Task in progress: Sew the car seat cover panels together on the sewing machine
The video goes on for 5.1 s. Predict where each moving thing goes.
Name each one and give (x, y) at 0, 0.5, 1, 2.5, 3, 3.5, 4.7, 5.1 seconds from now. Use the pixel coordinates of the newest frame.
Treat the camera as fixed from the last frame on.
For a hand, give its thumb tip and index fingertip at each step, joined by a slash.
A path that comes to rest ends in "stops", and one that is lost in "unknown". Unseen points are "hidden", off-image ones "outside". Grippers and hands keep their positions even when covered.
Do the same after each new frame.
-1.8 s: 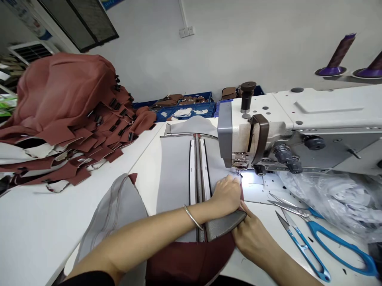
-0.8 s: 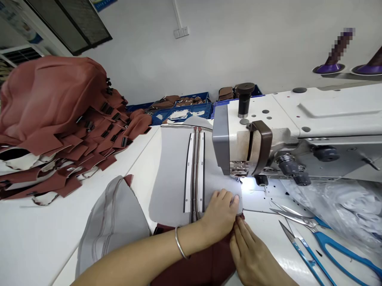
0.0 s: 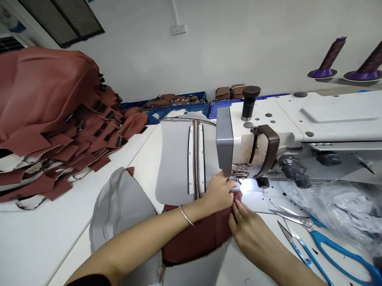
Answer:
gray and maroon car seat cover: (182, 191) (179, 191) (180, 192) (176, 209) (179, 210) (176, 209) (182, 202) (177, 200)
left hand: (229, 191)/(235, 189) (237, 199)/(233, 199) (233, 191)/(231, 190) (206, 209)/(216, 192) (217, 240)/(223, 227) (230, 238)/(232, 235) (210, 215)/(226, 191) (230, 226)/(238, 186)
right hand: (233, 226)/(231, 215) (241, 225)/(236, 221) (237, 216)/(236, 211) unknown

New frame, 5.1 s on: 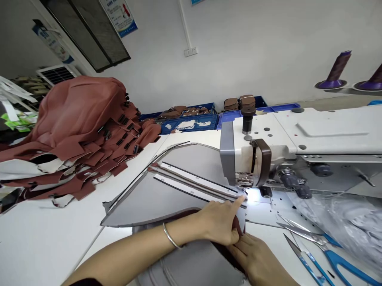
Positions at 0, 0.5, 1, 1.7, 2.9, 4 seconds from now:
left hand: (236, 234)/(243, 195) (234, 232)/(246, 201) (235, 227)/(243, 198) (237, 220)/(246, 195) (240, 218)/(244, 196) (241, 215)/(244, 213)
right hand: (236, 251)/(221, 243) (233, 252)/(220, 241) (242, 248)/(233, 242) (251, 238)/(242, 241) (244, 240)/(237, 233) (247, 240)/(238, 236)

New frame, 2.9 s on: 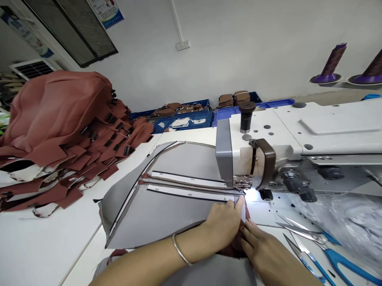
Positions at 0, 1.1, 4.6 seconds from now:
gray and maroon car seat cover: (178, 211) (175, 207) (175, 190)
left hand: (239, 221)/(242, 197) (240, 217)/(242, 214) (238, 209)/(236, 205)
right hand: (244, 245)/(236, 237) (247, 244)/(238, 241) (231, 224)/(222, 216)

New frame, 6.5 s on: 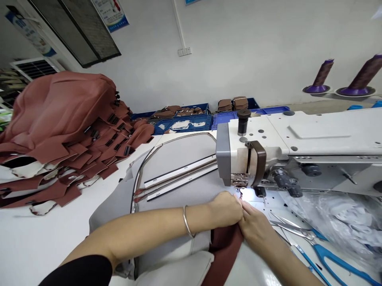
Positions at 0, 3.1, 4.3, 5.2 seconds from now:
gray and maroon car seat cover: (173, 203) (172, 220) (178, 221) (184, 216)
left hand: (237, 210)/(236, 211) (218, 262)/(231, 230) (237, 257)/(237, 226) (238, 222)/(240, 207)
right hand: (239, 216)/(228, 201) (233, 270)/(223, 258) (240, 258)/(230, 244) (233, 260)/(223, 255)

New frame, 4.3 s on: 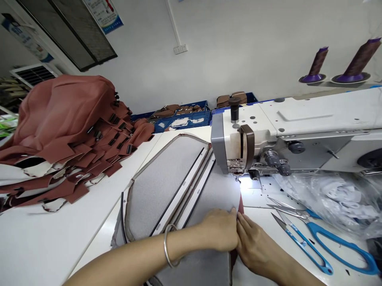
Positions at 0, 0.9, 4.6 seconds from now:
left hand: (235, 235)/(235, 210) (235, 206)/(238, 194) (228, 229)/(233, 220)
right hand: (238, 237)/(229, 226) (231, 239)/(222, 236) (232, 255)/(223, 246)

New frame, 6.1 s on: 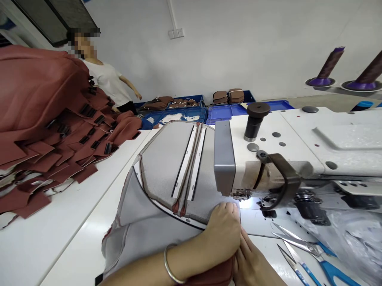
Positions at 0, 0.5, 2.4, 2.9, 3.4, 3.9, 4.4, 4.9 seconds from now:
gray and maroon car seat cover: (173, 200) (173, 203) (177, 192) (176, 190) (174, 188) (175, 188) (174, 184) (174, 182)
left hand: (236, 228)/(237, 232) (238, 238)/(237, 226) (232, 237)/(232, 232) (234, 230)/(235, 230) unknown
right hand: (234, 258)/(222, 240) (239, 274)/(226, 256) (228, 266)/(220, 248) (231, 263)/(222, 242) (235, 245)/(227, 228) (235, 249)/(227, 234) (236, 248)/(225, 234) (234, 244)/(226, 232)

